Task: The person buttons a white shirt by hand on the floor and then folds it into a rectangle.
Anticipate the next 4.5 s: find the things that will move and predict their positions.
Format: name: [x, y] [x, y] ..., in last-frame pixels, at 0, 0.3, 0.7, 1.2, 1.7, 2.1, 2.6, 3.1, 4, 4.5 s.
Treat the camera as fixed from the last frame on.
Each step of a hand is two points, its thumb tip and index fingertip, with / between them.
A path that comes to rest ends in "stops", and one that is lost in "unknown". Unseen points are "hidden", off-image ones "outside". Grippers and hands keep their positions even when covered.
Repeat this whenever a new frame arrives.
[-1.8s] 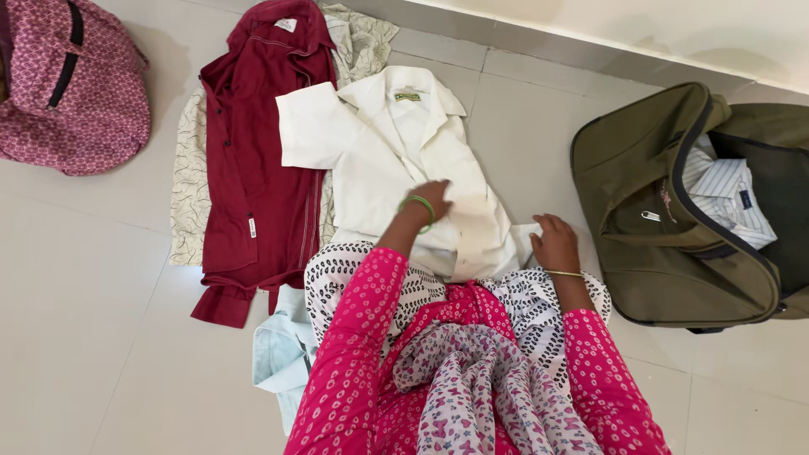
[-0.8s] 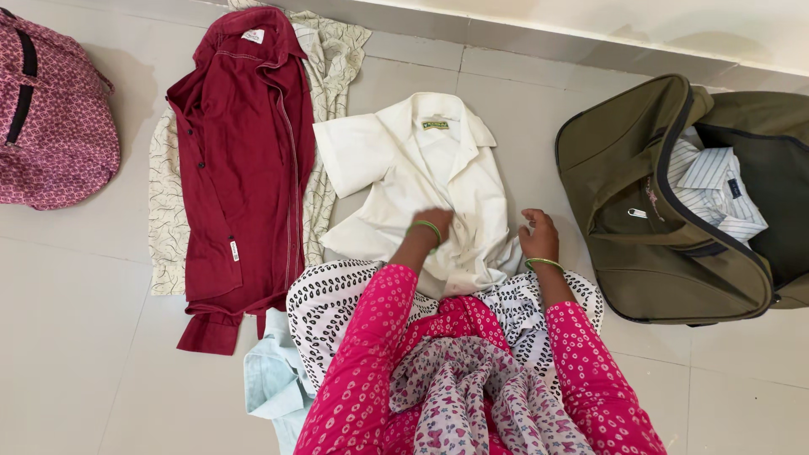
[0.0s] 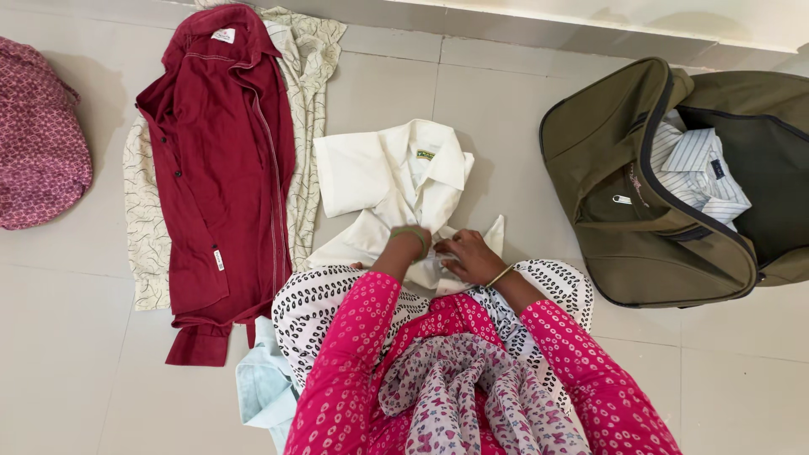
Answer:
white short-sleeved shirt: [407, 209] [419, 208] [415, 209] [430, 210] [432, 166] [425, 143] [458, 153] [430, 141] [424, 159] [424, 159]
olive green duffel bag: [683, 187] [683, 187] [683, 187] [683, 187] [683, 187] [683, 187] [683, 187] [683, 187] [688, 178] [693, 167]
left hand: [417, 250]/[422, 243] [392, 178]/[380, 157] [381, 157]/[330, 134] [419, 174]/[407, 158] [357, 103]/[337, 68] [286, 98]/[259, 35] [183, 140]/[134, 105] [383, 108]/[347, 60] [394, 230]/[383, 208] [398, 229]/[389, 202]
right hand: [447, 264]/[438, 249] [476, 217]/[480, 205] [475, 171]/[478, 156] [441, 175]/[457, 141] [591, 132]/[591, 119] [691, 148]/[706, 122] [800, 123]/outside [586, 92]/[612, 44] [568, 217]/[561, 212] [518, 203]/[530, 176]

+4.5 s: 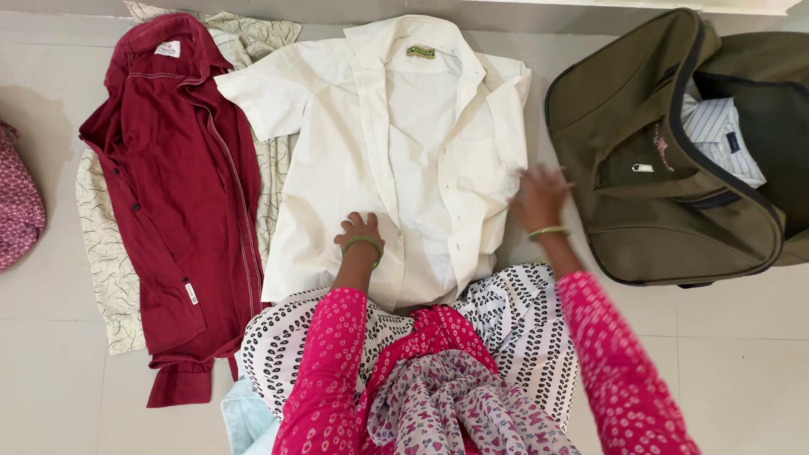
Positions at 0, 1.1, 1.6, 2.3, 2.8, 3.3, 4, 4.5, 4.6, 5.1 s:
left hand: [383, 242]/[370, 213] [395, 239]/[378, 205] [402, 261]/[386, 235] [427, 281]/[424, 257] [424, 307]/[426, 287] [449, 296]/[463, 267] [456, 298]/[472, 274] [459, 296]/[471, 273] [457, 298]/[471, 271] [417, 236]/[422, 222]
right hand: [509, 203]/[520, 173] [505, 213]/[502, 211] [525, 204]/[527, 202] [465, 252]/[460, 231] [455, 249]/[456, 240] [459, 233]/[464, 229] [463, 180]/[465, 171] [469, 128]/[473, 113] [462, 134]/[470, 111] [454, 190]/[456, 166]

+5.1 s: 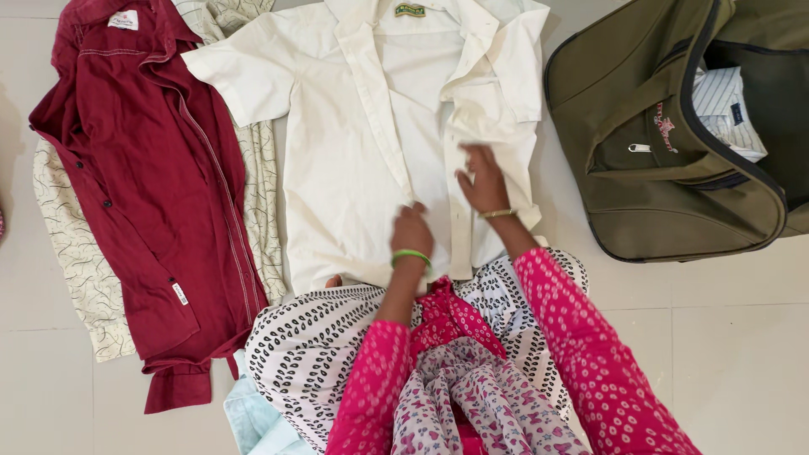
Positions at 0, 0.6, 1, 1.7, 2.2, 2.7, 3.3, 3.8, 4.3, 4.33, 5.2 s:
left hand: [419, 226]/[423, 210] [420, 207]/[415, 203] [410, 192]/[405, 193] [404, 189]/[402, 188] [413, 202]/[411, 200] [408, 211]/[406, 211] [419, 206]/[418, 206] [427, 198]/[427, 197] [427, 195]/[428, 195] [428, 194]/[429, 194] [438, 186]/[430, 190]
right hand: [458, 174]/[460, 147] [449, 223]/[451, 207] [465, 221]/[455, 213] [451, 239]/[456, 240] [449, 221]/[455, 214] [442, 227]/[443, 216] [449, 204]/[456, 192] [442, 203]/[449, 187] [439, 204]/[445, 185] [439, 204]/[445, 185] [439, 189]/[446, 185]

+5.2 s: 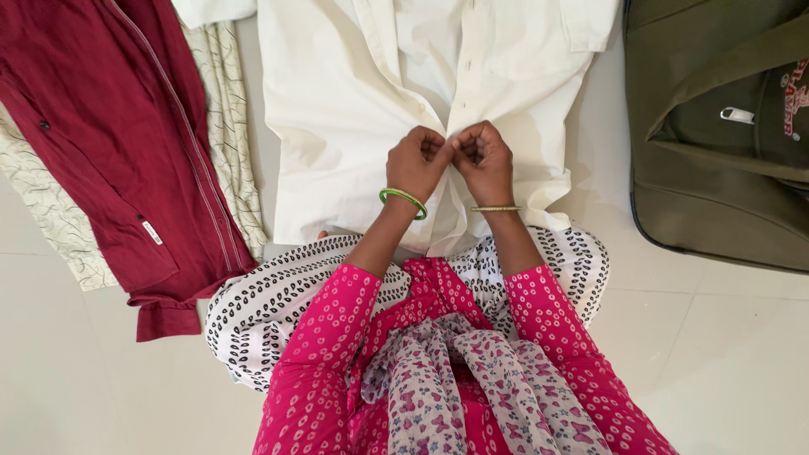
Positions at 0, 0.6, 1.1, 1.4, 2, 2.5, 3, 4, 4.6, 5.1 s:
white short-sleeved shirt: [427, 82] [422, 80] [421, 84] [421, 86] [424, 85] [423, 86] [426, 86] [423, 103] stops
left hand: [450, 142]/[439, 145] [437, 143]/[422, 129] [445, 147]/[431, 138] [444, 143]/[433, 147] [441, 143]/[430, 147] [440, 144]/[426, 148] [430, 141]/[419, 128] [415, 162]/[408, 148] [428, 155]/[419, 153] [434, 143]/[431, 136]
right hand: [450, 144]/[460, 141] [442, 156]/[455, 140] [442, 159]/[453, 139] [445, 160]/[453, 137] [448, 153]/[454, 139] [448, 153]/[461, 144] [472, 136]/[474, 126] [449, 155]/[450, 148] [459, 171]/[465, 150] [459, 150]/[472, 130]

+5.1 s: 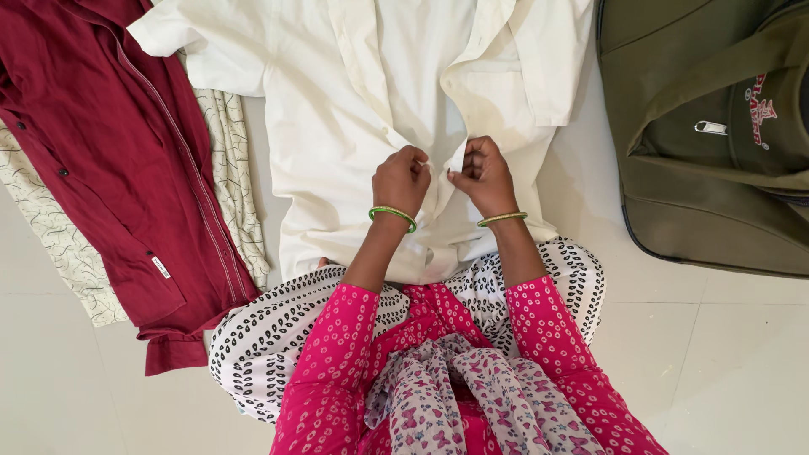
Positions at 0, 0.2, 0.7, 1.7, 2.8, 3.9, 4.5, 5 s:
left hand: [426, 168]/[423, 162] [428, 165]/[427, 159] [435, 168]/[433, 164] [444, 165]/[433, 166] [433, 163]/[422, 163] [403, 168]/[395, 161] [398, 176]/[400, 167] [419, 161]/[412, 158]
right hand: [450, 173]/[461, 154] [449, 172]/[462, 150] [443, 174]/[455, 151] [443, 170]/[451, 161] [443, 169]/[451, 158] [445, 169]/[438, 151] [439, 166]/[453, 172] [449, 159]/[461, 152]

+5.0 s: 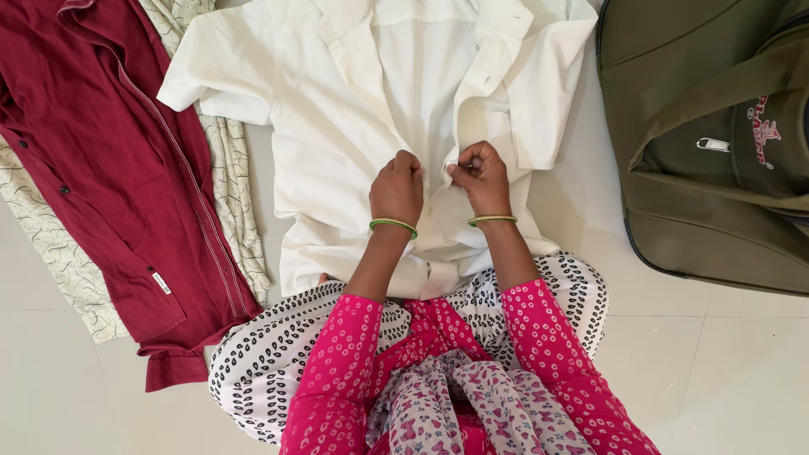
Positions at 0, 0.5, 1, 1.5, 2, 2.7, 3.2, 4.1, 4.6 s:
white short-sleeved shirt: [411, 143] [411, 143] [411, 141] [411, 143] [410, 143] [412, 143] [411, 143] [412, 142] [412, 164]
left hand: [419, 171]/[412, 168] [417, 168]/[414, 162] [422, 166]/[425, 161] [429, 172]/[429, 163] [428, 173]/[427, 164] [432, 172]/[431, 168] [430, 165]/[423, 166] [415, 165]/[403, 148] [417, 224]/[418, 212]
right hand: [449, 167]/[462, 161] [451, 173]/[464, 161] [440, 175]/[452, 161] [445, 172]/[458, 159] [445, 173]/[457, 158] [442, 177]/[454, 165] [435, 178]/[448, 168] [453, 161]/[458, 151] [435, 214]/[431, 209]

